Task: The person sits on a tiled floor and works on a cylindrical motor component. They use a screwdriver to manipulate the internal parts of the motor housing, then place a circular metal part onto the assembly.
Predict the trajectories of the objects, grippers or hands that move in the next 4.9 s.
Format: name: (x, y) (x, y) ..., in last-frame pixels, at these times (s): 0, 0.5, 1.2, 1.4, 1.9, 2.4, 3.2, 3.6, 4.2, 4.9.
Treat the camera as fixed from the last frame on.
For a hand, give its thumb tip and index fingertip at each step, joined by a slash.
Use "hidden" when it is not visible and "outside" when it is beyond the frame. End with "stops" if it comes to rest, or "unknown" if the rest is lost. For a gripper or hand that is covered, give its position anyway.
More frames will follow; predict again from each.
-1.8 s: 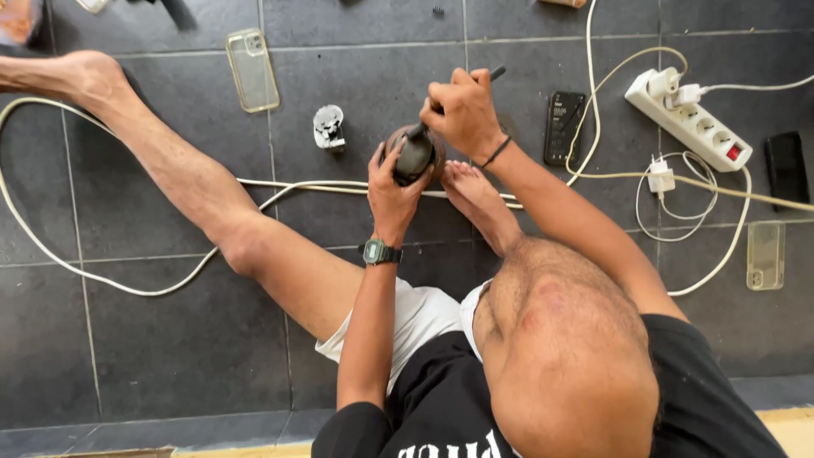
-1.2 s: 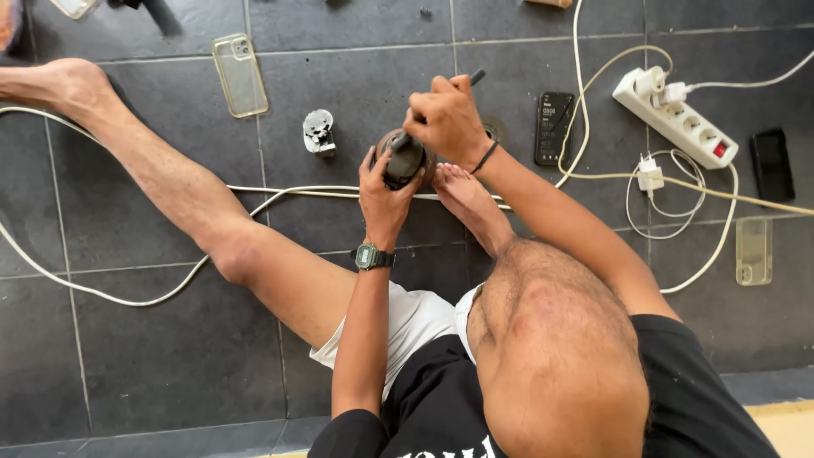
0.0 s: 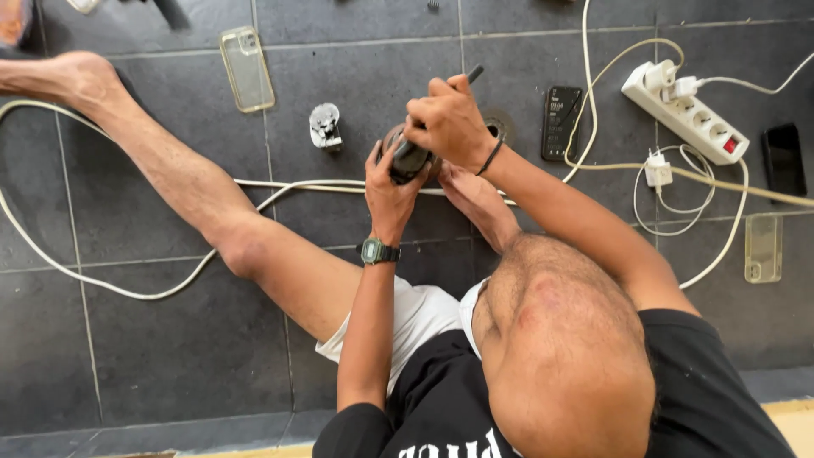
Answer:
black-handled tool: (443, 111) (444, 107) (437, 123) (449, 98) (440, 124) (448, 115) (447, 106) (451, 114) (457, 100) (444, 123)
right hand: (411, 113)/(429, 127) (413, 114)/(427, 126) (395, 135)/(420, 145) (421, 97)/(436, 112) (403, 130)/(425, 140) (410, 116)/(429, 128) (414, 105)/(433, 117) (414, 114)/(432, 121) (422, 102)/(437, 108) (406, 133)/(427, 137)

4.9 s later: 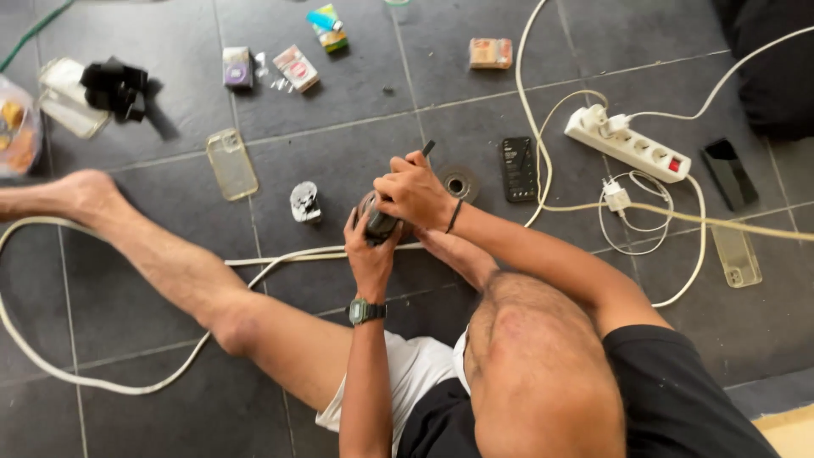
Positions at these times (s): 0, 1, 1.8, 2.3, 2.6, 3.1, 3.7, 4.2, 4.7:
black-handled tool: (404, 183) (403, 168) (398, 182) (401, 158) (405, 157) (402, 178) (397, 178) (409, 163) (425, 177)
right hand: (372, 197)/(391, 198) (381, 175)/(393, 185) (370, 191)/(389, 199) (379, 160)/(393, 172) (378, 161)/(394, 172) (377, 186)/(395, 195) (370, 186)/(389, 197) (387, 166)/(402, 175) (419, 163)/(434, 179)

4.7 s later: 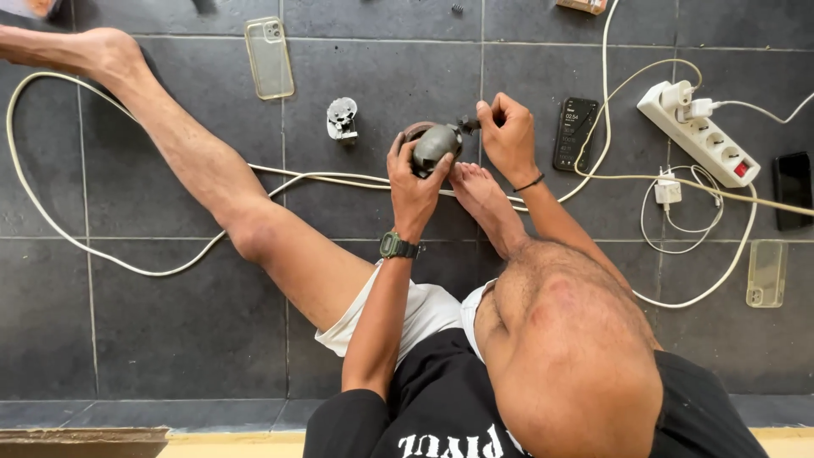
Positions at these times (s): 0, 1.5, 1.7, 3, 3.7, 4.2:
black-handled tool: (483, 122) (446, 128) (442, 126) (463, 112) (479, 147) (473, 180)
left hand: (452, 158)/(425, 141) (434, 174)/(401, 145) (439, 182)/(411, 151) (461, 156)/(434, 112) (462, 167)/(427, 131) (458, 169)/(426, 129)
right hand: (481, 104)/(492, 126) (435, 187)/(449, 127) (434, 185)/(443, 128) (457, 123)/(447, 105) (481, 158)/(481, 140) (461, 183)/(464, 179)

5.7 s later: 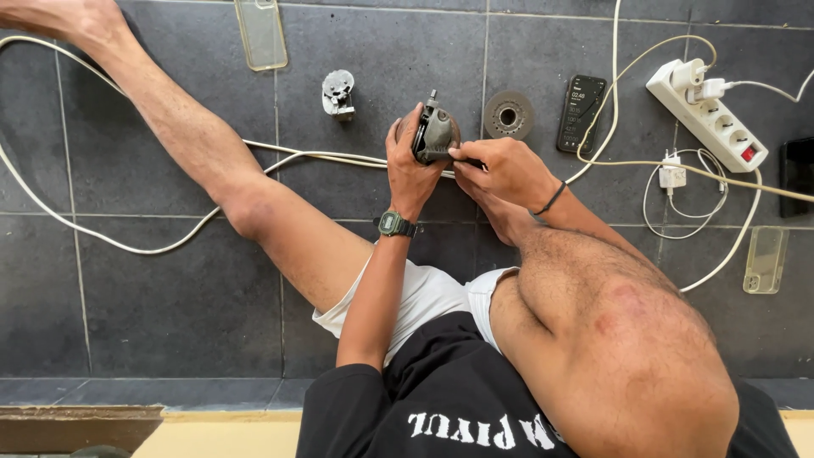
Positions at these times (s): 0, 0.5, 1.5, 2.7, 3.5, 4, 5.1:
black-handled tool: (467, 160) (469, 159) (471, 158) (471, 132) (473, 144) (469, 137) (472, 147)
right hand: (459, 164)/(459, 160) (457, 165)/(456, 156) (457, 161)/(454, 153) (469, 136)/(464, 133) (461, 147)/(461, 143) (465, 141)/(463, 134) (463, 152)/(461, 147)

